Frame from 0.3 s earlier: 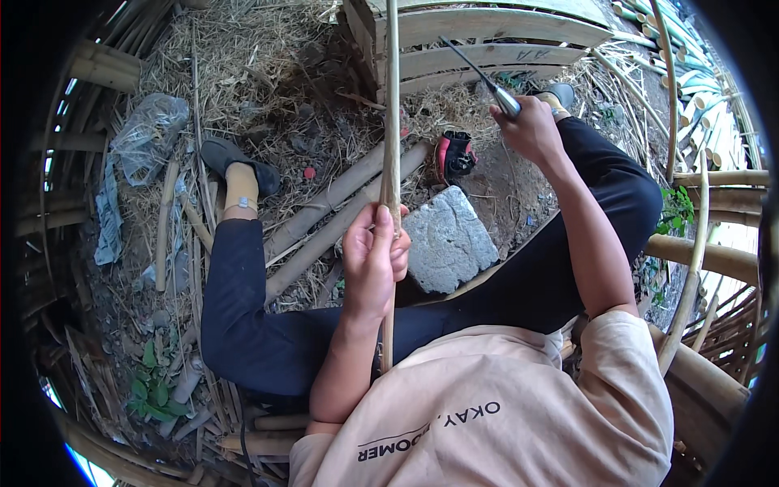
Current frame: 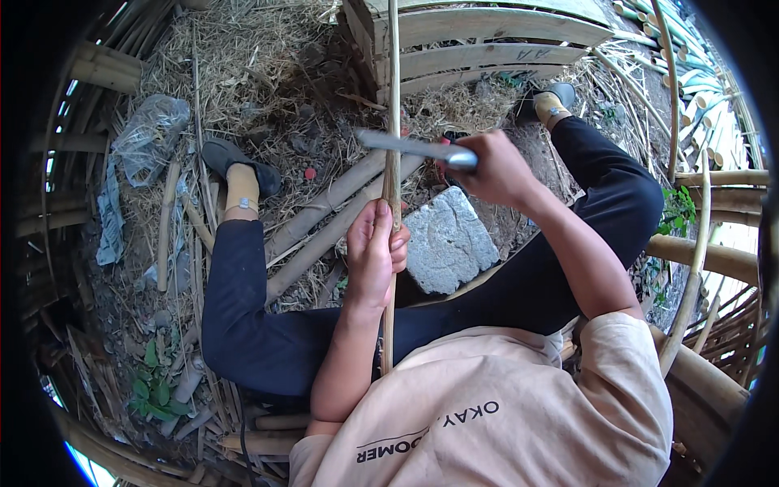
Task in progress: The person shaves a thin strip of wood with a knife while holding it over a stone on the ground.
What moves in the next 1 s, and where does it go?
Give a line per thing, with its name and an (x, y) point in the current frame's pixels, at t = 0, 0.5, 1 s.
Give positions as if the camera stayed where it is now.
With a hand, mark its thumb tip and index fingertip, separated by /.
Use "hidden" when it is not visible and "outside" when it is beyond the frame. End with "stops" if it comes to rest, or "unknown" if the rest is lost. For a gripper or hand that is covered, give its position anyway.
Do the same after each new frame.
knife with metal blade: (432, 150) (447, 126) (435, 165)
left hand: (382, 203)/(406, 207) (396, 210)/(419, 218) (383, 204)/(413, 212)
right hand: (456, 168)/(453, 159) (476, 145)/(468, 135) (468, 168)/(464, 162)

